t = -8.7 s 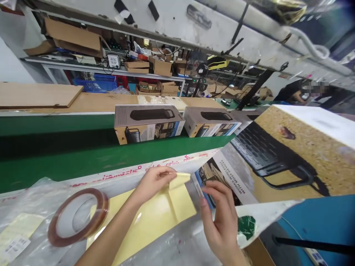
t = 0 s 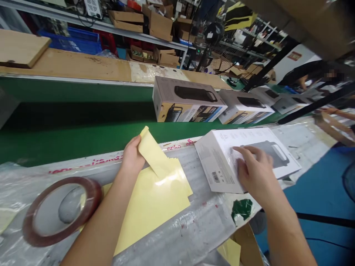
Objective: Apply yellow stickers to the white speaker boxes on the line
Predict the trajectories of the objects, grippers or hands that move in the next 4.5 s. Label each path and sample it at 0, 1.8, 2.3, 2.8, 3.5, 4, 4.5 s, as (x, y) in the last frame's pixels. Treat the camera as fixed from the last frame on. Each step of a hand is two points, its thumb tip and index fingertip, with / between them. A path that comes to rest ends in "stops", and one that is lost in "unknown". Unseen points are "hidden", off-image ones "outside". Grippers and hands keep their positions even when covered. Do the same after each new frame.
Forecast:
yellow backing paper strip: (154, 153) hidden hidden hidden hidden (146, 149) (146, 148)
right hand: (236, 160)/(229, 150) (289, 175)/(282, 175) (267, 158)/(270, 148) (266, 200)/(274, 179) (169, 202)/(174, 210) (178, 197)/(175, 184) (179, 197)/(175, 182)

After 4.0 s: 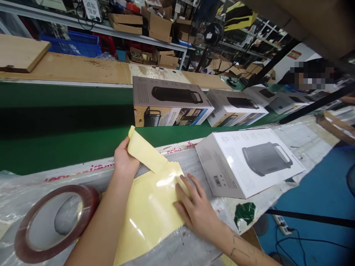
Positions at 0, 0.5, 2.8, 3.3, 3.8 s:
left hand: (129, 138)/(132, 136) (133, 138)/(136, 135) (139, 139)/(137, 134) (132, 138)/(135, 137) (134, 138)/(133, 139)
right hand: (179, 203)/(176, 189) (180, 203)/(176, 187) (247, 126)/(244, 132) (164, 251)/(153, 251) (160, 240)/(147, 234)

